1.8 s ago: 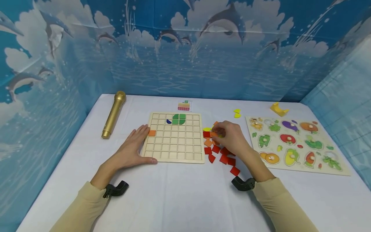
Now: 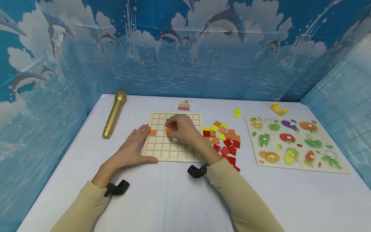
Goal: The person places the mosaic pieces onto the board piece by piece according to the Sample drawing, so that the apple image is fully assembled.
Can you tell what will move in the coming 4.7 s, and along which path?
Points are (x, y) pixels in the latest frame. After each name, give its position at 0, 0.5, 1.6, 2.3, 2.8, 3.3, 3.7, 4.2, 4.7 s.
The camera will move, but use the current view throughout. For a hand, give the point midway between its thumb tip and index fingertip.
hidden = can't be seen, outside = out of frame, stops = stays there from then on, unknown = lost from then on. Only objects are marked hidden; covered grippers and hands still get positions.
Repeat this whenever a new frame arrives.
orange square mosaic tile: (169, 130) (161, 132) stops
right hand: (173, 131) (164, 132) (189, 125) (227, 126) (226, 130) (225, 129) (225, 131) stops

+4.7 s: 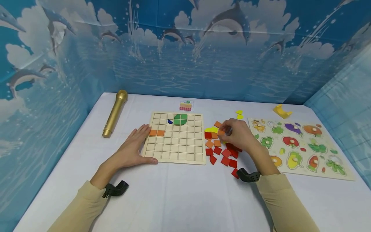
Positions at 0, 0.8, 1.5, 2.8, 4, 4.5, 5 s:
orange square mosaic tile: (221, 133) (192, 130) (164, 133) (168, 133) stops
right hand: (225, 134) (195, 132) (167, 134) (172, 134) (218, 134) stops

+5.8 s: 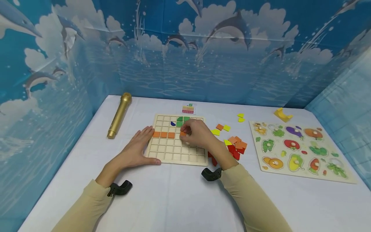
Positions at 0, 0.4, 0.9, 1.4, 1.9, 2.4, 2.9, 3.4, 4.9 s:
orange square mosaic tile: (220, 145) (220, 145) (220, 145) (220, 145) (220, 145) (220, 145) (219, 144) (214, 140) (186, 137)
right hand: (187, 135) (183, 136) (184, 135) (204, 136) (221, 143) (224, 145) (224, 145) (220, 142) (202, 133)

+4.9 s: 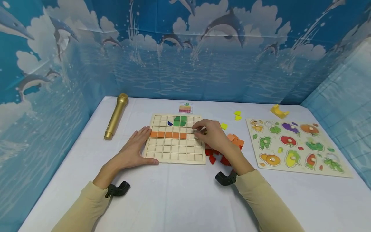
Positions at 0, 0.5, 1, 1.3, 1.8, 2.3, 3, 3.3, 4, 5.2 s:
orange square mosaic tile: (216, 125) (216, 125) (216, 126) (216, 126) (211, 127) (193, 137) (190, 136) stops
yellow square mosaic tile: (213, 131) (213, 131) (213, 131) (213, 131) hidden hidden hidden hidden (213, 131) (183, 129)
right hand: (199, 132) (220, 124) (221, 125) (221, 126) (215, 126) (199, 137) (197, 136) (209, 129) (217, 132) (188, 130)

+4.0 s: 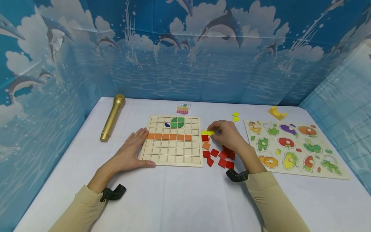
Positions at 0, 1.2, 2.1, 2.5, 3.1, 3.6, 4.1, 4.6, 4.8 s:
yellow square mosaic tile: (211, 133) (181, 131) stops
yellow square mosaic tile: (222, 128) (222, 128) hidden hidden (221, 126) (214, 124) (187, 128) (164, 128) (159, 129)
right hand: (215, 133) (185, 131) (206, 126) (220, 125) (226, 126) (218, 124) (191, 128) (168, 129) (164, 129)

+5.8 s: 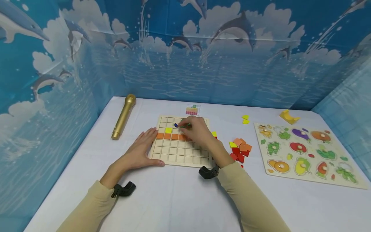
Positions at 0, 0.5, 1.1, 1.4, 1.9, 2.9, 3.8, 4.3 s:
red square mosaic tile: (214, 139) (214, 139) (214, 139) (214, 139) (215, 140) (216, 136) (195, 145) (189, 149)
right hand: (185, 128) (209, 127) (220, 134) (220, 136) (221, 137) (218, 136) (198, 146) (191, 152)

